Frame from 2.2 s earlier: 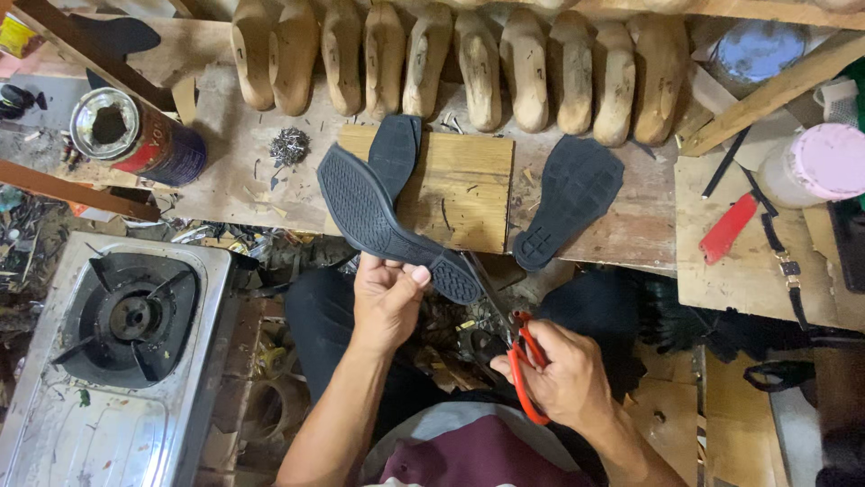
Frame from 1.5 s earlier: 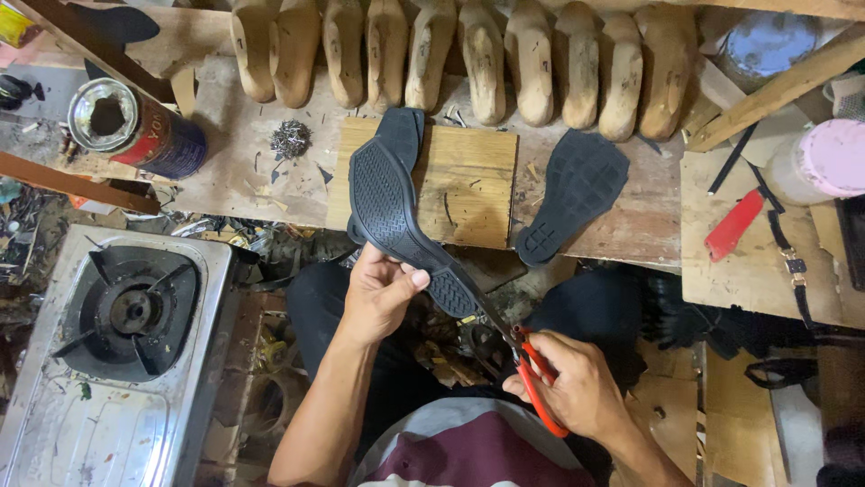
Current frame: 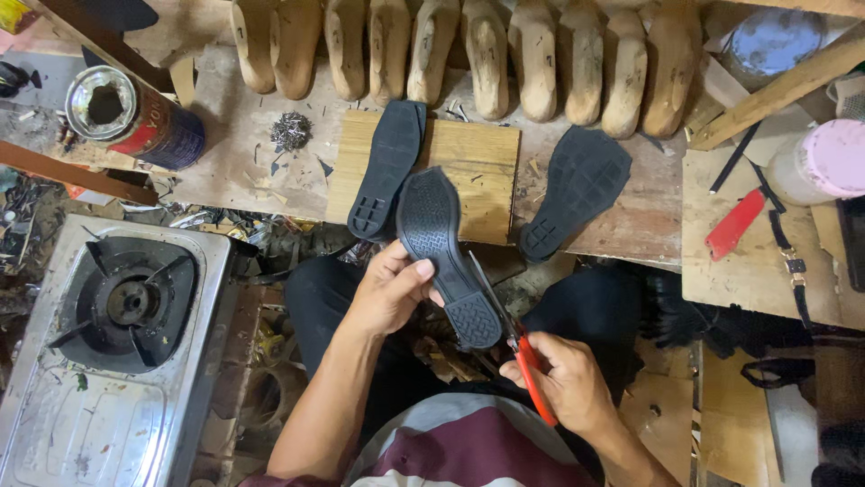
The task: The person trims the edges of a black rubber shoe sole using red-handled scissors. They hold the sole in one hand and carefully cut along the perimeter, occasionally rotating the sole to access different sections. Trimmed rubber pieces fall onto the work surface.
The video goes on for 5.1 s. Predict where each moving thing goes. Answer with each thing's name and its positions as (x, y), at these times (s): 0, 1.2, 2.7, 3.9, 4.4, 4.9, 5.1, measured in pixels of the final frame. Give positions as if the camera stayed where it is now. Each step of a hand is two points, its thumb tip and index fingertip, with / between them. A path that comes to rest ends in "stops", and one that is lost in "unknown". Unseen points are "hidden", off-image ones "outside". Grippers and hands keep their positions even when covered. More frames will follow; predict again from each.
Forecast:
black rubber shoe sole: (445, 260) (472, 273) (458, 275) (463, 301) (465, 301) (471, 307) (496, 327)
red-handled scissors: (515, 338) (527, 362) (508, 330) (511, 327) (513, 325) (525, 319) (543, 314)
left hand: (430, 266)/(439, 242) (473, 289)/(475, 264) (442, 282)/(451, 255) (450, 299)/(461, 270) (450, 302)/(464, 275) (461, 314)/(475, 296) (477, 332)/(484, 307)
right hand: (507, 367)/(522, 360) (504, 361)/(504, 346) (493, 354)/(514, 340) (490, 348)/(520, 331) (497, 352)/(522, 330) (501, 348)/(519, 334) (504, 337)/(519, 330)

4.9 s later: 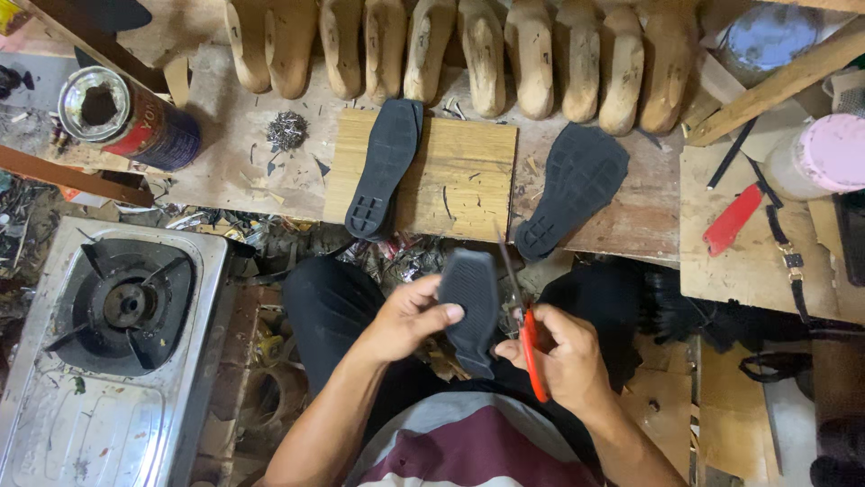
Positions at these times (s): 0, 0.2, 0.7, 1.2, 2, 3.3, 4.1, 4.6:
black rubber shoe sole: (470, 306) (495, 325) (521, 259) (476, 237) (485, 253) (478, 289) (431, 288) (435, 298)
red-handled scissors: (524, 317) (542, 312) (572, 231) (511, 213) (520, 221) (517, 266) (504, 319) (514, 329)
left hand: (460, 313)/(474, 295) (476, 330)/(483, 305) (370, 469)/(384, 430) outside outside/(390, 483) (360, 344)/(366, 274) (416, 287)/(422, 272) (424, 293)/(431, 281)
right hand: (500, 346)/(518, 332) (503, 335)/(518, 328) (525, 268)/(549, 281) (479, 240)/(499, 245) (490, 256)/(507, 259) (488, 297)/(503, 303) (488, 353)/(513, 307) (499, 367)/(527, 324)

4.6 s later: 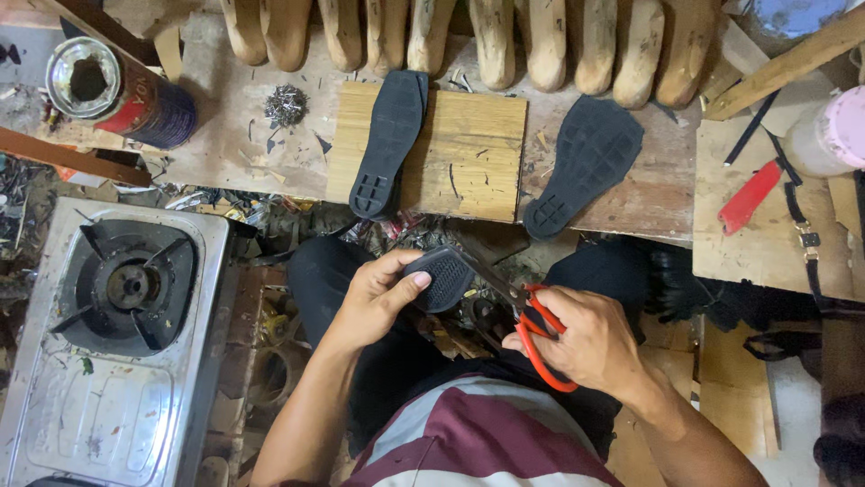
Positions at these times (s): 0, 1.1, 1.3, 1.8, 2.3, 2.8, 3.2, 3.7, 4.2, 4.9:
black rubber shoe sole: (441, 279) (443, 272) (440, 271) (447, 279) (490, 310) (436, 241) (387, 222) (377, 226) (385, 234) (391, 239)
red-handled scissors: (522, 310) (526, 290) (506, 304) (501, 310) (530, 261) (559, 265) (516, 299) (507, 311) (511, 320) (510, 323)
left hand: (430, 274)/(437, 261) (430, 258)/(436, 239) (422, 259)/(428, 244) (433, 267)/(438, 251) (473, 306)/(472, 272) (440, 271)/(432, 226) (403, 246)/(380, 207) (397, 254)/(371, 212) (405, 264)/(384, 217) (411, 270)/(394, 215)
right hand: (506, 347)/(534, 304) (510, 319)/(512, 296) (494, 336)/(512, 314) (490, 337)/(509, 317) (504, 301)/(515, 279) (507, 308)/(523, 284) (492, 337)/(519, 296) (491, 344)/(520, 312) (495, 357)/(520, 319) (495, 356)/(524, 330)

